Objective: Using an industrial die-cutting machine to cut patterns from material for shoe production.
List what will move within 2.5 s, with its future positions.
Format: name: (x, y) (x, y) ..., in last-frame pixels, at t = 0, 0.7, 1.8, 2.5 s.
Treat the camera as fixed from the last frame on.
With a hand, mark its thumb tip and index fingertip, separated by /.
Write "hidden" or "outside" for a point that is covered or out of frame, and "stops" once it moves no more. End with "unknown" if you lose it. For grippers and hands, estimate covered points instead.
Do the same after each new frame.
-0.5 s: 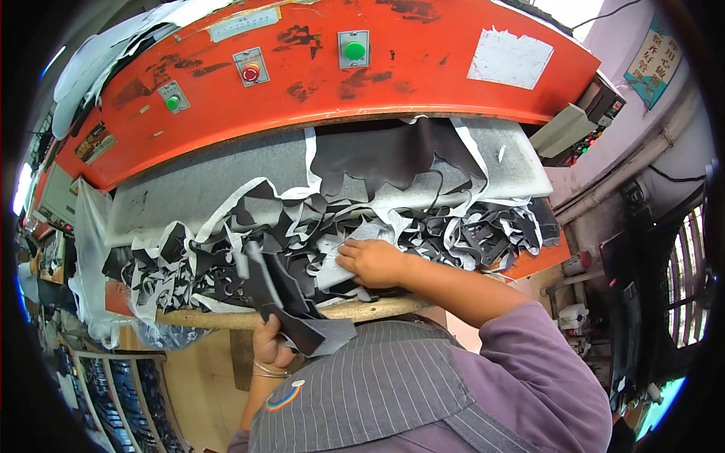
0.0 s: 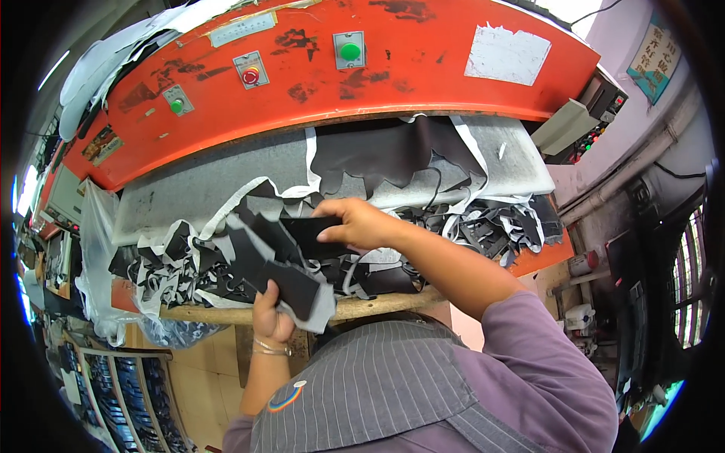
stack of black and grey cut fabric pieces: (275, 270) (196, 248) (284, 350) outside
left hand: (273, 281)/(277, 263) (190, 260)/(203, 242) (281, 362)/(286, 346) outside
right hand: (322, 237)/(312, 219) (389, 239)/(379, 202) (353, 322)/(338, 301) (394, 312)/(387, 309)

